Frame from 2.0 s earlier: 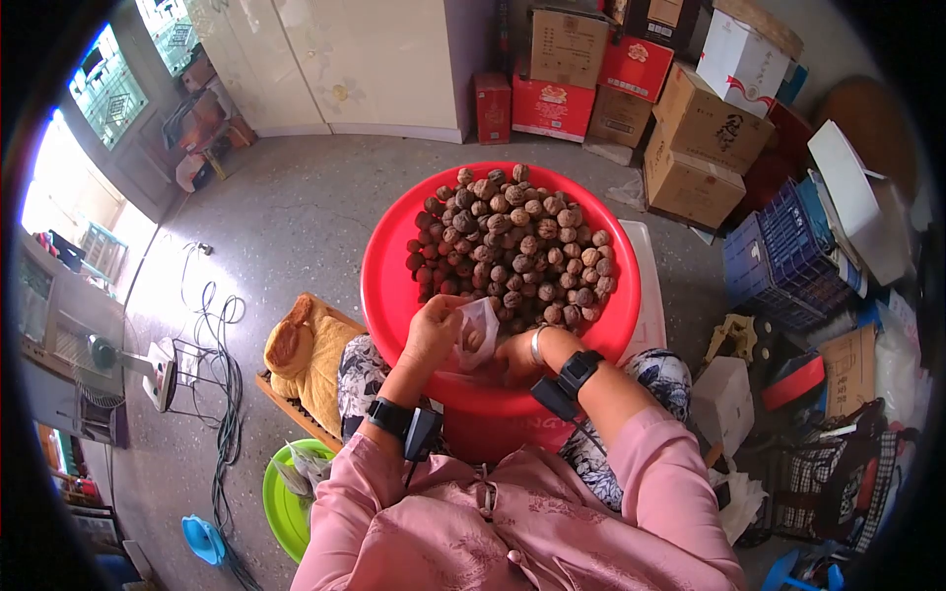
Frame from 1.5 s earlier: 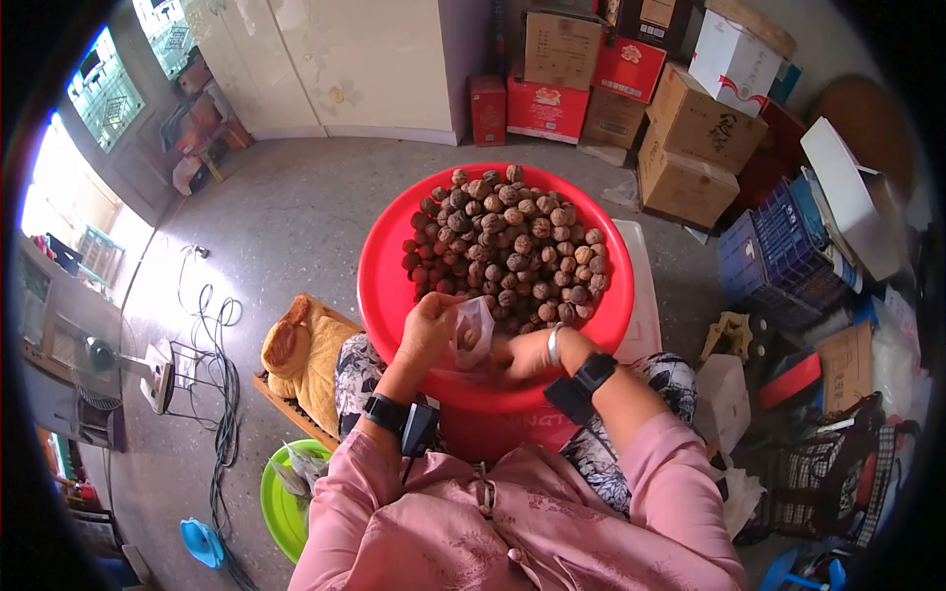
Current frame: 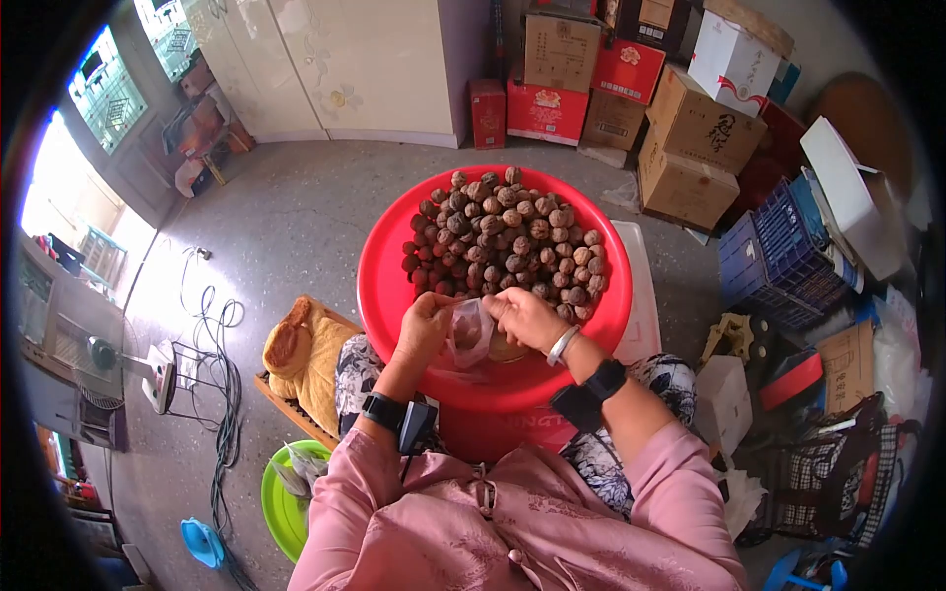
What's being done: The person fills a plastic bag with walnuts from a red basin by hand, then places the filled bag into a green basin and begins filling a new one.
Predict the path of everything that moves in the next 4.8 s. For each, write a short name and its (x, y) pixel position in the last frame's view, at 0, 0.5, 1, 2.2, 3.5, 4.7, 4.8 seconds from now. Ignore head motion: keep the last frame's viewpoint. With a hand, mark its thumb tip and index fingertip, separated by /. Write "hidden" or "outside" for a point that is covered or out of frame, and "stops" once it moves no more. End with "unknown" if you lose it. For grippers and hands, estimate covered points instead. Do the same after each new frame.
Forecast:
handful of brown walnuts: hidden (504, 313) (512, 287) hidden hidden hidden hidden
right hand: (486, 303)/(494, 305) (510, 280)/(495, 304) (497, 295)/(501, 280) (528, 362)/(519, 342) (518, 361)/(500, 344) (497, 320)/(511, 326) (496, 314)/(505, 318)

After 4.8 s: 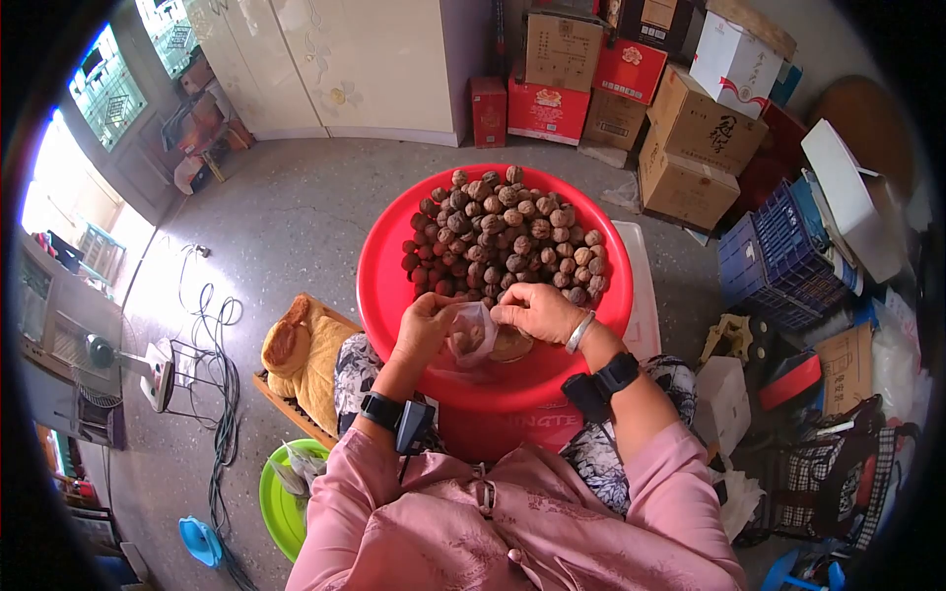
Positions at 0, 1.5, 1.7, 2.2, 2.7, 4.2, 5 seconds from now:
handful of brown walnuts: (503, 315) (503, 305) (506, 286) hidden hidden hidden hidden
right hand: (497, 314)/(506, 318) (495, 302)/(497, 302) (498, 284)/(501, 281) (534, 291)/(540, 283) (545, 312)/(536, 307) (543, 357)/(529, 352) (518, 336)/(524, 330)

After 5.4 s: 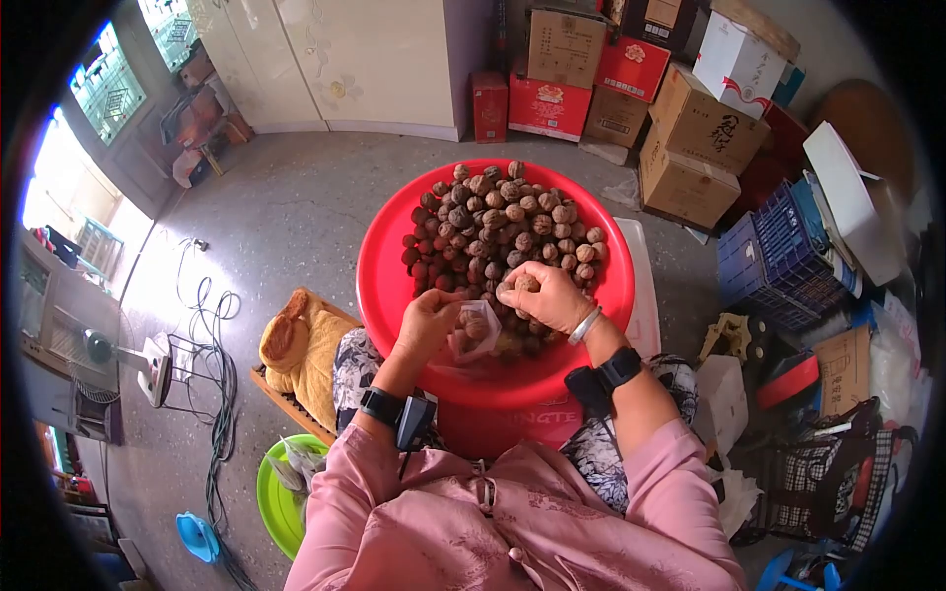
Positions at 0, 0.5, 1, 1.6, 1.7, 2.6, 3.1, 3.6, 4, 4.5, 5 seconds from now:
handful of brown walnuts: (525, 285) (515, 284) (518, 295) (511, 281) (510, 279) (500, 306) (504, 293) hidden hidden hidden hidden
left hand: (460, 303)/(460, 301) (450, 297)/(453, 299) (438, 288)/(445, 290) (444, 290)/(449, 292) (445, 291)/(450, 293) (451, 301)/(455, 298) (450, 299)/(452, 296) (455, 299)/(461, 298) (473, 313)/(470, 295) (476, 328)/(479, 298) (457, 318)/(469, 299)
right hand: (505, 294)/(510, 288) (491, 294)/(498, 284) (507, 272)/(511, 280) (479, 286)/(497, 273) (485, 285)/(501, 274) (484, 319)/(489, 317) (490, 303)/(497, 283) (488, 306)/(493, 305) (490, 305)/(485, 308) stops

